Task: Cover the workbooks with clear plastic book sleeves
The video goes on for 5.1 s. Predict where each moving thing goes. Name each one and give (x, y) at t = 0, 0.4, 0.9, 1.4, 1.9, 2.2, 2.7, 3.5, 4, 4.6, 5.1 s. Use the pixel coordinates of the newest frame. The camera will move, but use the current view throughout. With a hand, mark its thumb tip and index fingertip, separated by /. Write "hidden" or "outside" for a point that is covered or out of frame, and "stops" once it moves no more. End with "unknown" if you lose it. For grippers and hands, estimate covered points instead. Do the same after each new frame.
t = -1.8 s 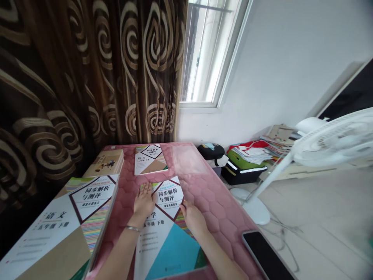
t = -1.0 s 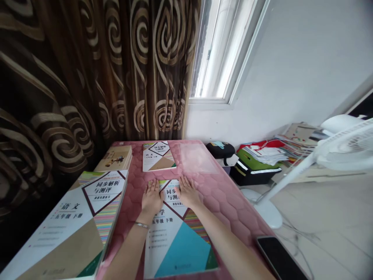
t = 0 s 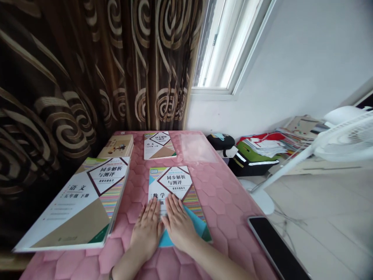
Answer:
white and blue math workbook: (175, 202) (173, 202) (172, 203) (175, 204) (175, 202) (175, 204) (172, 193) (171, 185) stops
left hand: (160, 221)/(161, 203) (160, 221)/(160, 203) (159, 220)/(160, 203) (159, 220)/(160, 203) (155, 216)/(158, 201) (159, 198)/(160, 189) (149, 187)/(155, 180) (169, 222)/(173, 208) (156, 219)/(160, 213) (145, 220)/(153, 213) (166, 221)/(172, 217)
right hand: (162, 216)/(165, 198) (168, 216)/(164, 199) (145, 179)/(147, 171) (176, 175)/(179, 167) (190, 206)/(191, 193) (191, 191)/(193, 185) (187, 173)/(187, 178) (172, 211)/(169, 205) (184, 217)/(180, 214) (203, 214)/(196, 211) (182, 219)/(178, 217)

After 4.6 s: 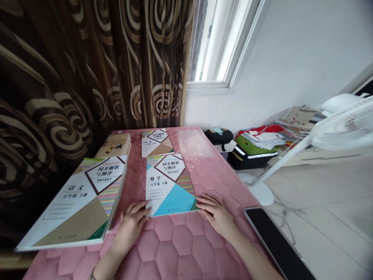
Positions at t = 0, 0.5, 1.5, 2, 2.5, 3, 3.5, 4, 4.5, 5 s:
white and blue math workbook: (169, 183) (168, 183) (169, 182) (169, 184) (166, 199) (171, 185) stops
left hand: (144, 216)/(152, 209) (164, 216)/(171, 212) (146, 216)/(153, 212) (143, 217)/(151, 212) unknown
right hand: (200, 208)/(194, 205) (180, 214)/(176, 212) (180, 181)/(176, 178) (169, 160)/(168, 157) (186, 176)/(190, 173) (200, 182)/(202, 187) (200, 181)/(202, 186) (173, 205)/(173, 204) (203, 200)/(200, 200) (209, 198)/(203, 200)

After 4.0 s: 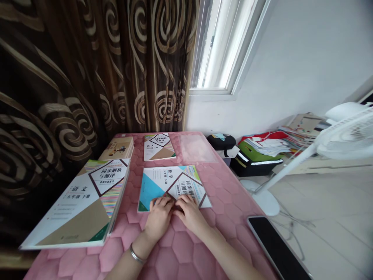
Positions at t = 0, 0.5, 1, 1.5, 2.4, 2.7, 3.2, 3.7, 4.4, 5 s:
left hand: (170, 208)/(175, 203) (142, 210)/(151, 207) (133, 212)/(149, 207) (166, 209)/(171, 206) (135, 210)/(144, 208) (153, 210)/(159, 207) (149, 202)/(159, 199) (143, 180)/(150, 175) (166, 198)/(172, 193) (172, 218)/(174, 206)
right hand: (174, 210)/(175, 208) (204, 206)/(201, 206) (211, 204)/(204, 205) (176, 209)/(177, 204) (211, 205)/(204, 202) (190, 187)/(187, 188) (182, 171)/(181, 172) (189, 182)/(186, 177) (187, 180)/(186, 175) (188, 187)/(186, 184)

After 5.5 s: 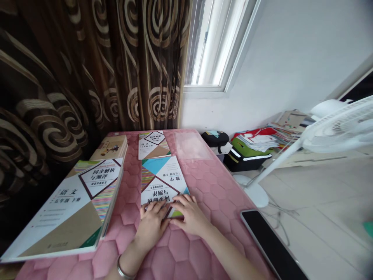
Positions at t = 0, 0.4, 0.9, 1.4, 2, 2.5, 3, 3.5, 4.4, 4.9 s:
white and blue math workbook: (164, 184) (164, 186) (164, 186) (164, 186) (164, 186) (164, 186) (159, 203) (158, 205) (165, 181) (163, 180)
left hand: (168, 217)/(170, 205) (157, 218)/(161, 211) (138, 222)/(147, 214) (138, 222)/(147, 215) (157, 219)/(163, 215) (151, 220)/(153, 216) (148, 211)/(140, 206) (149, 215)/(141, 204) (156, 180)/(154, 174) (164, 200)/(168, 197)
right hand: (170, 222)/(170, 206) (179, 216)/(177, 211) (190, 212)/(185, 209) (189, 211)/(185, 210) (177, 216)/(175, 211) (184, 181)/(181, 179) (177, 209)/(177, 208) (182, 172)/(185, 175) (192, 174)/(195, 180) (179, 189)/(179, 185)

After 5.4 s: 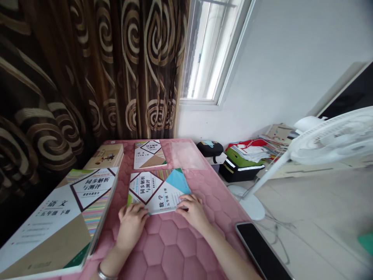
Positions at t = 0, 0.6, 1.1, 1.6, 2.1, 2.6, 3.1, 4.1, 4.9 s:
white and blue math workbook: (159, 191) (160, 191) (160, 191) (160, 190) (158, 192) (167, 210) (164, 202) (162, 203) (161, 203)
left hand: (144, 212)/(149, 212) (134, 214)/(141, 215) (152, 212)/(157, 214) (127, 217)/(139, 215) (124, 220)/(139, 215) (125, 215)/(134, 207) (148, 183)/(147, 177) (158, 242)/(160, 222) (138, 248)/(147, 235)
right hand: (178, 207)/(177, 209) (191, 206)/(189, 209) (171, 210)/(170, 211) (193, 204)/(188, 205) (162, 176)/(160, 171) (175, 188)/(180, 187) (181, 192)/(186, 198) (179, 194)/(184, 198) (185, 235)/(179, 233)

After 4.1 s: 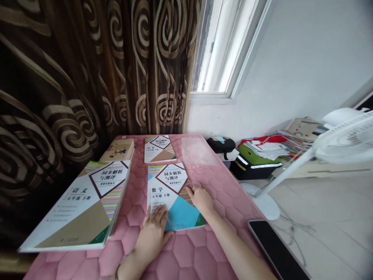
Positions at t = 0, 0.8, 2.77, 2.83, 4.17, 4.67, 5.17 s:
left hand: (168, 231)/(170, 213) (150, 234)/(158, 224) (150, 208)/(154, 204) (155, 210)/(158, 205) (180, 218)/(184, 223) stops
right hand: (188, 188)/(193, 192) (195, 226)/(189, 224) unknown

